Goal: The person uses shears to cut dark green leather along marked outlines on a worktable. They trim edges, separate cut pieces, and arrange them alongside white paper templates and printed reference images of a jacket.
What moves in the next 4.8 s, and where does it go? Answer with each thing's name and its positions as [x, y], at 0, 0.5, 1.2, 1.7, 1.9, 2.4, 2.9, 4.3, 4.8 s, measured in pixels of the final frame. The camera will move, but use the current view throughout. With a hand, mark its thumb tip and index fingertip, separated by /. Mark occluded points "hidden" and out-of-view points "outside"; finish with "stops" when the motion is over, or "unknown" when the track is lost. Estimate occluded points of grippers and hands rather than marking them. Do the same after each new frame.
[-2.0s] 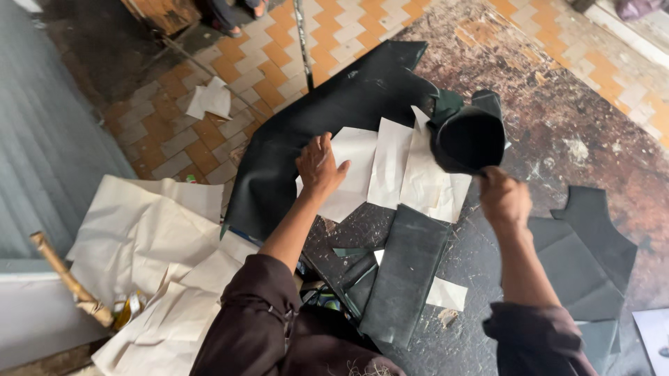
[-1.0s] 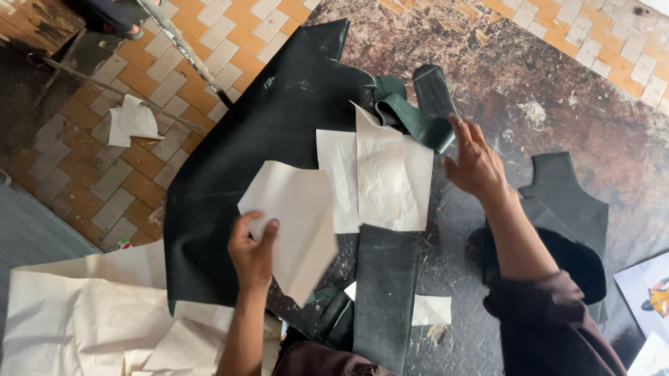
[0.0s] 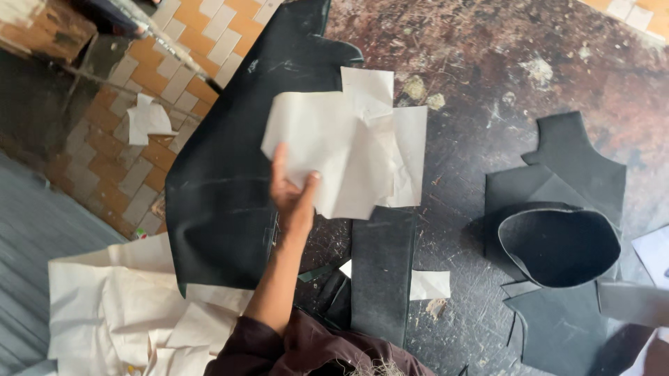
hexagonal white paper template: [324, 154] [272, 165] [426, 72] stops
narrow rectangular paper template: [370, 120] [381, 131] [473, 170] [437, 187] [433, 201] [416, 189] [329, 165] [349, 143] [341, 138]
square white paper template: [397, 159] [397, 159] [397, 159] [361, 155] [342, 123] [395, 186] [402, 184] [419, 185] [419, 185]
long dark green leather strip: [634, 303] [625, 309] [616, 314] stops
narrow rectangular dark leather piece: [382, 275] [382, 275] [382, 275] [382, 275] [382, 275] [382, 275] [382, 275] [382, 275] [370, 289]
left hand: [317, 175]/[284, 143] [275, 189]/[228, 164] [420, 85]/[378, 47] [358, 134]/[351, 113] [316, 123]/[312, 117] [384, 176]/[372, 159] [356, 184]/[356, 156] [382, 156]/[379, 123] [386, 155]/[386, 121]
right hand: [552, 274]/[567, 259] [387, 163]/[412, 132] [467, 198]/[497, 171] [438, 214]/[461, 180] [438, 225]/[463, 185] [424, 223]/[441, 176] [367, 196]/[386, 160] [387, 259]/[409, 261] [386, 320]/[390, 290]

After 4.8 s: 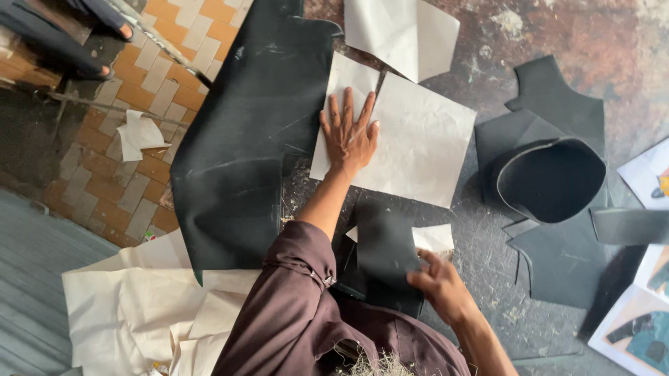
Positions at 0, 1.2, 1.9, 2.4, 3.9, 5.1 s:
narrow rectangular dark leather piece: [388, 249] [360, 151] [319, 120] [380, 181] stops
left hand: [376, 125]/[370, 93] [344, 201]/[335, 192] [314, 184]/[302, 177] [315, 177]/[293, 159] outside outside/[458, 363]
right hand: [409, 274]/[408, 249] [405, 132]/[414, 118] [361, 88]/[369, 82] [391, 110]/[397, 86] outside outside

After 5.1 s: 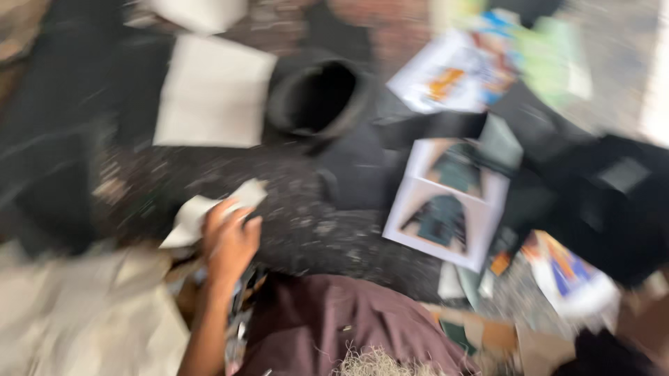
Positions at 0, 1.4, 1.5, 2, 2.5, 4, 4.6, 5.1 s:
square dark leather piece with wavy chalk line: [606, 204] [264, 152] [267, 154] [258, 152] [267, 146] [248, 98] [248, 104] [240, 92]
left hand: [259, 221]/[252, 211] [216, 171]/[204, 156] [214, 167]/[205, 151] [192, 161]/[189, 152] [193, 152]/[192, 140] [217, 140]/[233, 168] [207, 151]/[212, 183] [222, 129]/[216, 107]
right hand: [571, 178]/[584, 173] [314, 161]/[318, 149] [327, 167]/[334, 153] [326, 173]/[335, 167] [308, 185]/[328, 190] [273, 72]/[276, 54] [270, 70]/[277, 55] [245, 124]/[232, 114]

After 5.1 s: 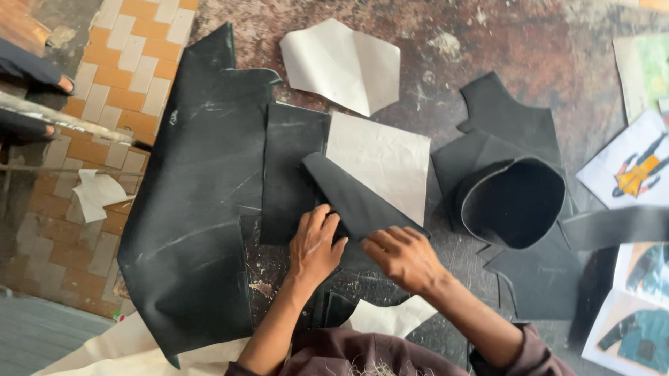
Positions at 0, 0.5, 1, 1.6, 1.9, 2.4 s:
hexagonal white paper template: [341, 66] [341, 66] [341, 66] [341, 66] [327, 74] [337, 78]
square dark leather piece with wavy chalk line: [364, 204] [333, 248] [374, 211] [352, 210] stops
left hand: [343, 241]/[336, 217] [328, 253]/[321, 229] [335, 241]/[336, 205] [316, 189]/[309, 164] [329, 138]/[319, 105] [341, 136]/[331, 101]
right hand: [376, 249]/[364, 241] [335, 319]/[319, 311] [419, 168]/[419, 152] [385, 119]/[389, 91] [383, 109]/[385, 99] [389, 147]/[388, 119]

